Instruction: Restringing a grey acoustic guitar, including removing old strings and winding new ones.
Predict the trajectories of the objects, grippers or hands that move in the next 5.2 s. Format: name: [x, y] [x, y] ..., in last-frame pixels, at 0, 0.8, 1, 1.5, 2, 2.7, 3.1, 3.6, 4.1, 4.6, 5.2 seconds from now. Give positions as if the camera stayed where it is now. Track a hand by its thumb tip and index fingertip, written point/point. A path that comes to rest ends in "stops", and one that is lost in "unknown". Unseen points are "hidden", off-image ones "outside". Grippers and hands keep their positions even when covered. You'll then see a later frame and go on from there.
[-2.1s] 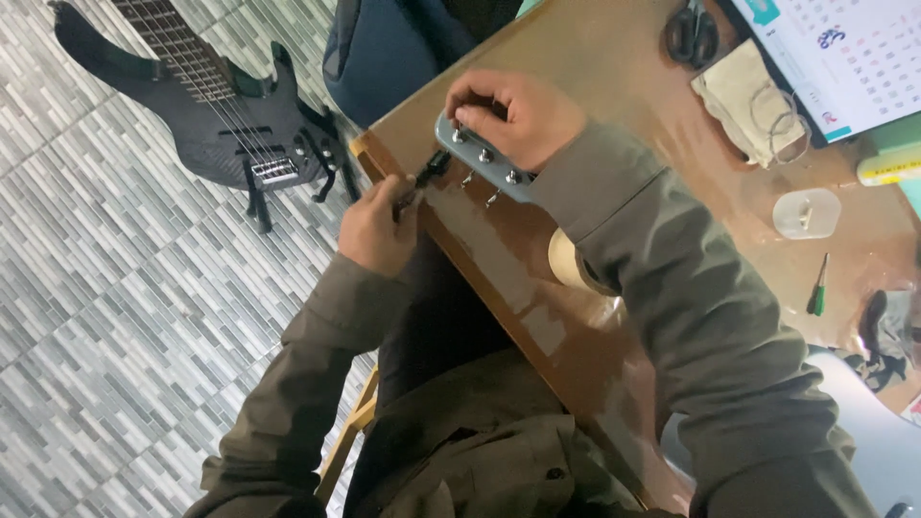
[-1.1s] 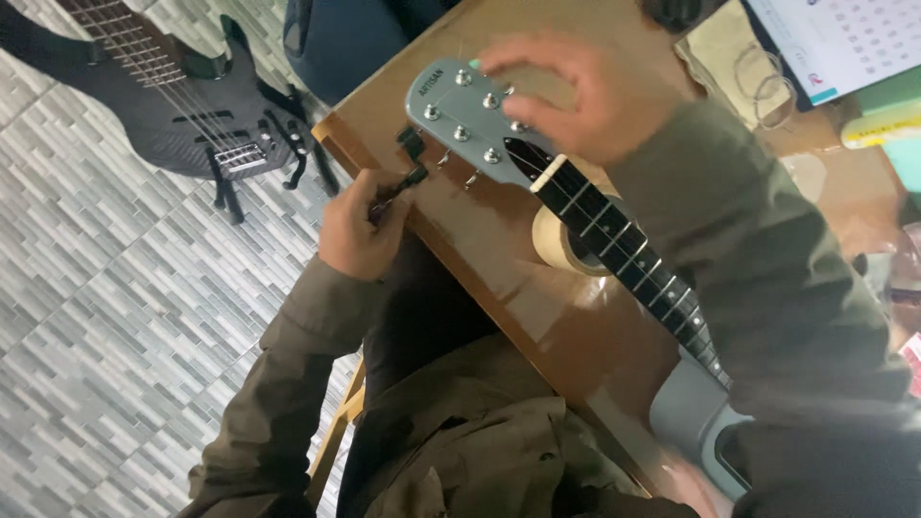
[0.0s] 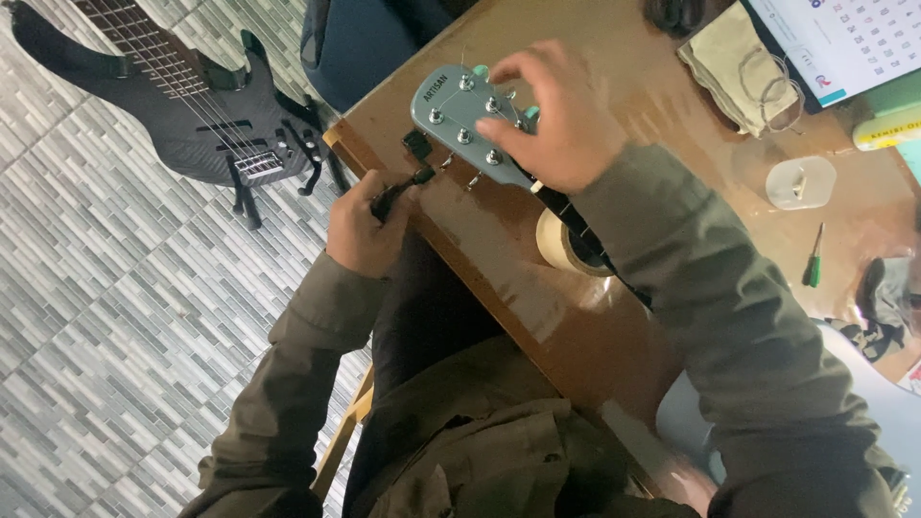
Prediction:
black string winder: [409, 180] [370, 150] [368, 149] [282, 157] [674, 174] [668, 135] [666, 131] [663, 136] stops
new guitar string: [770, 89] [770, 89] [770, 89] [770, 89] [770, 89] [770, 89] [770, 89] [770, 89] [754, 75] [787, 109] [853, 177]
left hand: [411, 191]/[406, 185] [376, 148]/[379, 145] [372, 147]/[374, 152] [290, 161]/[296, 161] [650, 192]/[632, 119] [621, 280]/[640, 232] [602, 257]/[642, 231] [609, 267]/[645, 231] [599, 280]/[634, 249] [589, 278]/[617, 255] [619, 295]/[634, 263]
right hand: [480, 124]/[493, 84] [462, 110]/[457, 108] [463, 110]/[457, 107] [497, 94]/[487, 89] [676, 182]/[673, 180] [682, 144]/[693, 149] [681, 144]/[695, 140] [671, 153]/[692, 148] [756, 92]/[767, 91] [749, 84]/[745, 86] outside

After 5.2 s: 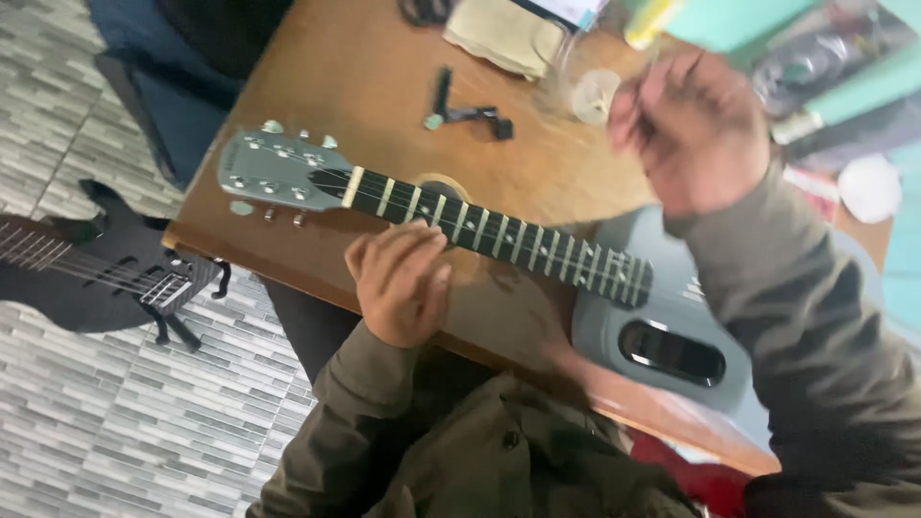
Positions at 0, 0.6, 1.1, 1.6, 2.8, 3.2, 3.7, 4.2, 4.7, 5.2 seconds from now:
new guitar string: [583, 83] [621, 275] [601, 291] [599, 293] [598, 290] [587, 291] [586, 295] [597, 299] [583, 303] [583, 300]
left hand: [444, 264]/[445, 232] [601, 272]/[602, 229] [599, 272]/[623, 258] [598, 269]/[611, 264] [582, 279]/[576, 266] [593, 275]/[587, 275] [570, 276]/[585, 284] [594, 300]/[605, 283] [588, 271]/[598, 264] [608, 273]/[610, 266]
right hand: [648, 79]/[651, 84] [654, 291]/[650, 263] [625, 300]/[634, 266] [624, 293]/[620, 272] [637, 284]/[637, 271] [627, 290]/[628, 282] [628, 290]/[629, 284] [635, 282]/[640, 278] [616, 289]/[611, 279] [594, 299]/[591, 296]

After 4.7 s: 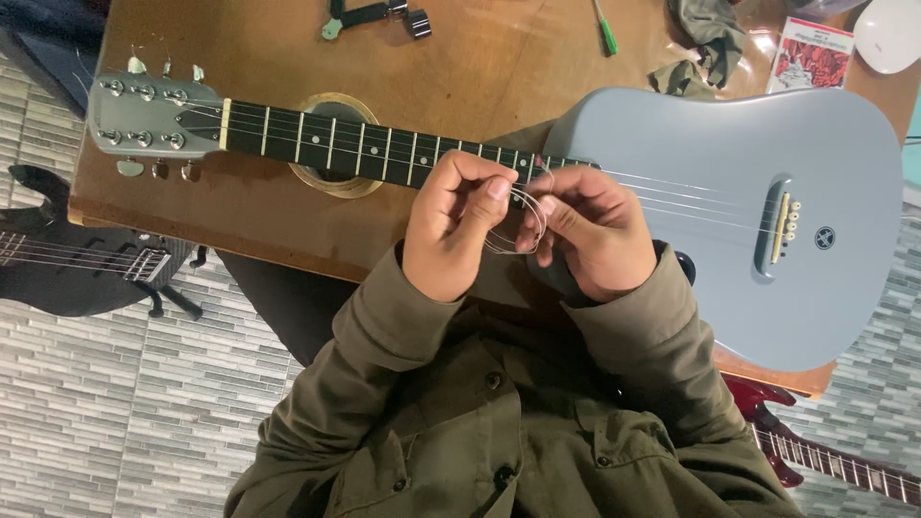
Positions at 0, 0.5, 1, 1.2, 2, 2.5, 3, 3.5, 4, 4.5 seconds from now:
new guitar string: [514, 220] [511, 217] [513, 228] [513, 222] [541, 189] [525, 179] [514, 201] [574, 21] [516, 13] [373, 10]
left hand: [495, 182]/[510, 172] [518, 180]/[522, 172] [523, 181]/[520, 176] [520, 175]/[514, 171] [525, 174]/[531, 159] [503, 147]/[509, 127] [431, 108]/[441, 86] outside outside [604, 102]/[608, 94]
right hand: [547, 199]/[541, 188] [519, 215]/[515, 211] [529, 217]/[528, 203] [540, 210]/[525, 180] [612, 162]/[581, 162] [671, 143]/[618, 155] [735, 144]/[658, 143] [847, 68]/[777, 67] [690, 54]/[668, 59] [594, 122]/[584, 159]

